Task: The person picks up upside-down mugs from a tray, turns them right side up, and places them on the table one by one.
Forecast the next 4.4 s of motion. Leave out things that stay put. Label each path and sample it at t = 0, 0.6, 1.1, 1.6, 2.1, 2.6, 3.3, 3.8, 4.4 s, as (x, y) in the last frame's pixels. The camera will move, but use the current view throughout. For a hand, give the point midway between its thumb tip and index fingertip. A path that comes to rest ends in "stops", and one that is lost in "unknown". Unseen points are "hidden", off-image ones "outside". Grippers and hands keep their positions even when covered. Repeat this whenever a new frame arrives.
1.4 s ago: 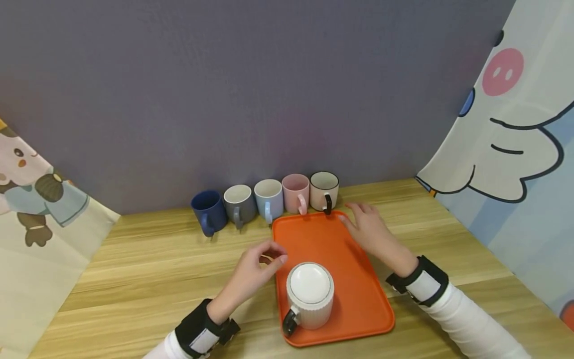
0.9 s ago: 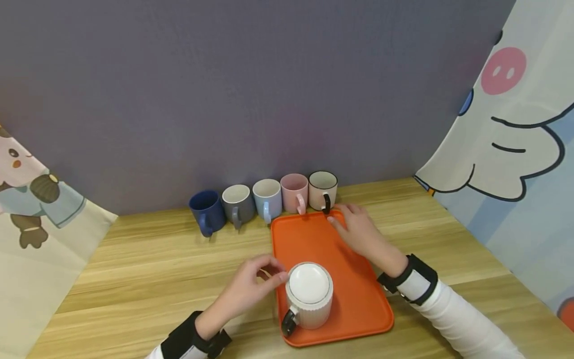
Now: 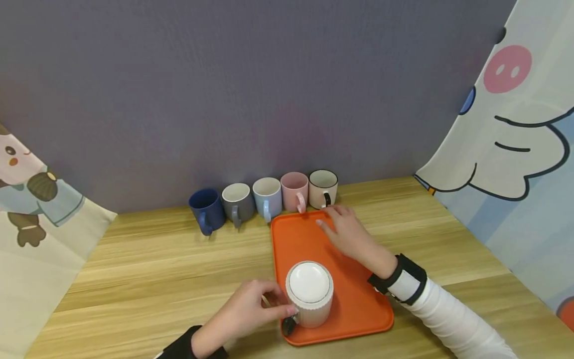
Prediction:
white ribbed mug with black handle: (309, 294) (309, 294) (310, 294) (310, 293) (311, 293) (310, 292) (300, 274) (286, 236) (276, 206)
left hand: (293, 312) (298, 325) (300, 327) (296, 326) (301, 326) (299, 318) (284, 287) (272, 252) (268, 224)

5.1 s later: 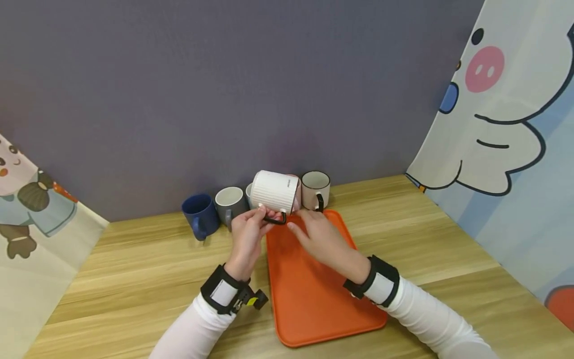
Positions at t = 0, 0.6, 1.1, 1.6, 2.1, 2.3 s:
white ribbed mug with black handle: (274, 192) (275, 181) (277, 175) stops
left hand: (271, 208) (275, 198) (279, 192) stops
right hand: (294, 220) (289, 209) (290, 202) stops

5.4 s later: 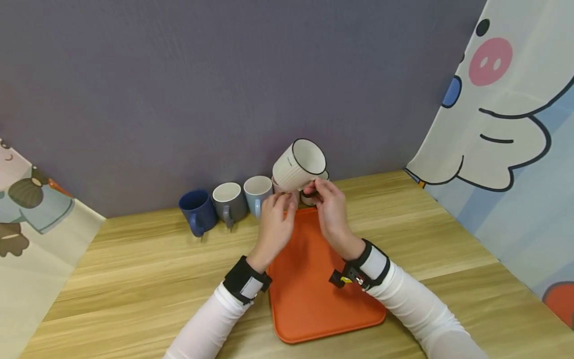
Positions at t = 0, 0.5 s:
white ribbed mug with black handle: (299, 166) (311, 163)
right hand: (316, 182) (327, 177)

